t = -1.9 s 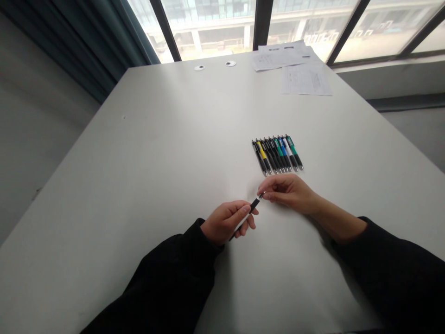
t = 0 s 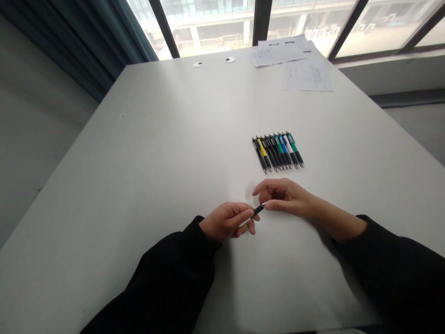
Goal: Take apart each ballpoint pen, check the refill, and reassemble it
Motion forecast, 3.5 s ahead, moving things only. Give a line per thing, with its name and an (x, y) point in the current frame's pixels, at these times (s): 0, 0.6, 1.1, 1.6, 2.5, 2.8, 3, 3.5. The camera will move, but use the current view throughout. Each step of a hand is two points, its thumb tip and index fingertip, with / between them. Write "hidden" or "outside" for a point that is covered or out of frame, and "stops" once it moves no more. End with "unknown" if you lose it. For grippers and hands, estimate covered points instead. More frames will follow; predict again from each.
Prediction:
white ballpoint pen with black grip: (249, 217) (249, 218) (248, 219) (250, 216) (239, 200) (238, 200) (238, 201) (235, 195)
silver pen tip cone: (265, 204) (265, 205) (266, 203) (268, 200) hidden hidden hidden (249, 216)
left hand: (260, 211)/(259, 223) (259, 210)/(259, 221) (260, 211)/(259, 222) (263, 217)/(256, 220) (236, 184)/(232, 174) (236, 184)/(231, 170) (237, 184)/(231, 174) (232, 177)/(222, 170)
right hand: (261, 205)/(259, 203) (260, 201)/(271, 211) (259, 207)/(273, 211) (261, 208)/(272, 209) (241, 236)/(261, 234) (243, 231)/(255, 239) (245, 231)/(255, 240) (246, 220)/(259, 226)

